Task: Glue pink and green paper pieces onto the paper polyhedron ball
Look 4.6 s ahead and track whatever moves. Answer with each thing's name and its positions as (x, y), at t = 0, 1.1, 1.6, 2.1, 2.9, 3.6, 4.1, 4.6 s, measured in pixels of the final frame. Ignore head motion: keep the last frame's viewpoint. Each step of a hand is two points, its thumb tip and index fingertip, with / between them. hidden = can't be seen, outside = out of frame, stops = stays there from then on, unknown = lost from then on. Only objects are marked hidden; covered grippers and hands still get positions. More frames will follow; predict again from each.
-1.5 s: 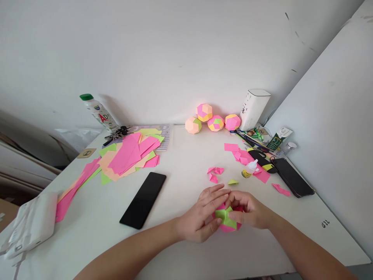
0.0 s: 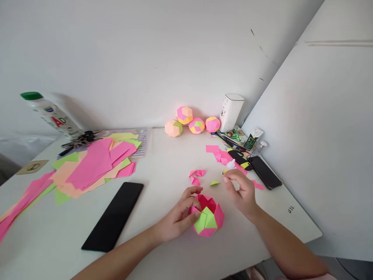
unfinished pink and green paper ball: (207, 216) (202, 206) (207, 219) (210, 224) (214, 231) (213, 230) (214, 227) (213, 226)
small white glue bottle with yellow label: (228, 168) (220, 165) (229, 188) (226, 192) (228, 199) (227, 197) (227, 196) (226, 194)
left hand: (201, 211)/(202, 215) (194, 191)/(195, 200) (203, 203)/(197, 211) (205, 215)/(206, 218) (208, 219)/(208, 225) (208, 218)/(209, 225) (207, 217)/(206, 224) (205, 216)/(206, 220)
right hand: (228, 180)/(226, 183) (221, 172)/(223, 164) (241, 182)/(231, 177) (236, 190)/(227, 182) (239, 209)/(227, 189) (238, 203)/(227, 186) (236, 203)/(225, 187) (232, 202)/(224, 187)

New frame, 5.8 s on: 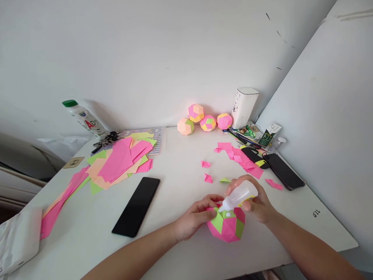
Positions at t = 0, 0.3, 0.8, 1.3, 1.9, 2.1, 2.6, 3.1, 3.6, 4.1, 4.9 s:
small white glue bottle with yellow label: (240, 194) (239, 194) (239, 194) (240, 195) (237, 192) (235, 191) (234, 189) (234, 188) (235, 189) (236, 190) (239, 194)
right hand: (247, 208)/(238, 190) (245, 206)/(237, 189) (247, 206)/(238, 189) (247, 206)/(237, 189) (245, 196)/(236, 185) (243, 187)/(235, 183) (242, 183)/(234, 182) (243, 184)/(235, 183) (244, 186)/(235, 182) (246, 192)/(237, 185) (247, 202)/(238, 186)

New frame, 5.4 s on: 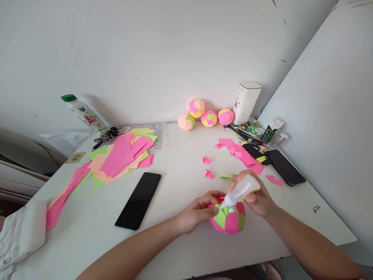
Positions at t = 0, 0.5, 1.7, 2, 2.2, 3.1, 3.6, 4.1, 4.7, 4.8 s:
unfinished pink and green paper ball: (227, 215) (228, 215) (227, 213) (223, 206) (220, 205) (217, 206) (218, 208) (219, 211) (221, 214) (221, 214)
small white glue bottle with yellow label: (242, 190) (241, 190) (239, 179) (243, 163) (247, 161) (238, 165) stops
left hand: (219, 210)/(223, 211) (219, 210)/(223, 211) (218, 208)/(220, 211) (215, 207)/(218, 210) (213, 204)/(214, 209) (211, 203)/(212, 208) (212, 209)/(212, 213) (215, 215)/(215, 217) stops
right hand: (251, 199)/(240, 183) (251, 194)/(239, 182) (249, 171)/(240, 170) (248, 156)/(246, 163) (254, 152)/(247, 162) (231, 169)/(235, 163) (248, 176)/(243, 175) (222, 206)/(219, 207) (222, 209)/(222, 209) (221, 210)/(224, 210)

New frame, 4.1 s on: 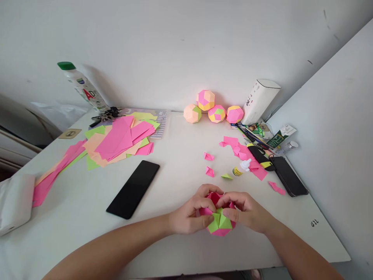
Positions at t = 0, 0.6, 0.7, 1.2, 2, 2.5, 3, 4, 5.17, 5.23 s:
left hand: (215, 219)/(213, 221) (214, 219)/(213, 221) (214, 219)/(213, 222) (215, 218)/(215, 221) (214, 219)/(214, 221) (214, 220)/(214, 221) (215, 221)/(214, 221) (217, 220)/(215, 217) (217, 215)/(218, 196) (217, 218)/(218, 184)
right hand: (222, 211)/(218, 210) (221, 214)/(222, 213) (221, 214)/(223, 214) (223, 212)/(216, 214) (223, 212)/(223, 217) (223, 212)/(224, 219) (222, 213)/(223, 219) (222, 212)/(220, 215) (221, 212)/(223, 213) (223, 208)/(225, 211)

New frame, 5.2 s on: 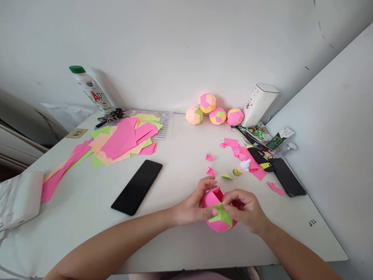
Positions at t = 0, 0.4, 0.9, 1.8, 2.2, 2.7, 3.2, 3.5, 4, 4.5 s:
unfinished pink and green paper ball: (220, 211) (220, 200) (221, 200) (221, 202) (223, 204) (220, 197) (222, 198) (220, 194) (219, 191) (216, 190)
left hand: (217, 214)/(218, 183) (220, 222)/(217, 178) unknown
right hand: (223, 205)/(225, 208) (224, 197)/(225, 197) (222, 200)/(224, 200) (219, 206)/(218, 196) (225, 193)/(220, 193) (230, 190)/(224, 183) (236, 190)/(227, 182) (253, 190)/(244, 187) (222, 204)/(221, 198) (221, 209)/(220, 197)

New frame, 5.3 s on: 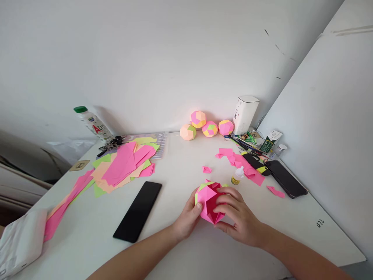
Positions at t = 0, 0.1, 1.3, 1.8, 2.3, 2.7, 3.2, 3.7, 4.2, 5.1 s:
unfinished pink and green paper ball: (210, 202) (209, 201) (207, 201) (215, 205) (214, 204) (214, 207) (215, 206) (217, 206) (221, 210) (221, 213)
left hand: (201, 201)/(211, 187) (201, 201)/(207, 185) (205, 209)/(202, 184) (209, 207)/(212, 187) (209, 204)/(212, 189) (213, 220)/(210, 186) (215, 221)/(210, 185) (217, 228)/(212, 186) (219, 236)/(216, 189) (221, 246)/(217, 191)
right hand: (215, 224)/(214, 214) (217, 218)/(217, 216) (220, 213)/(212, 219) (221, 213)/(224, 213) (220, 217)/(218, 211) (219, 215)/(222, 212) (220, 213)/(224, 211) (220, 210)/(221, 211) (220, 209)/(221, 212) (219, 218)/(219, 223)

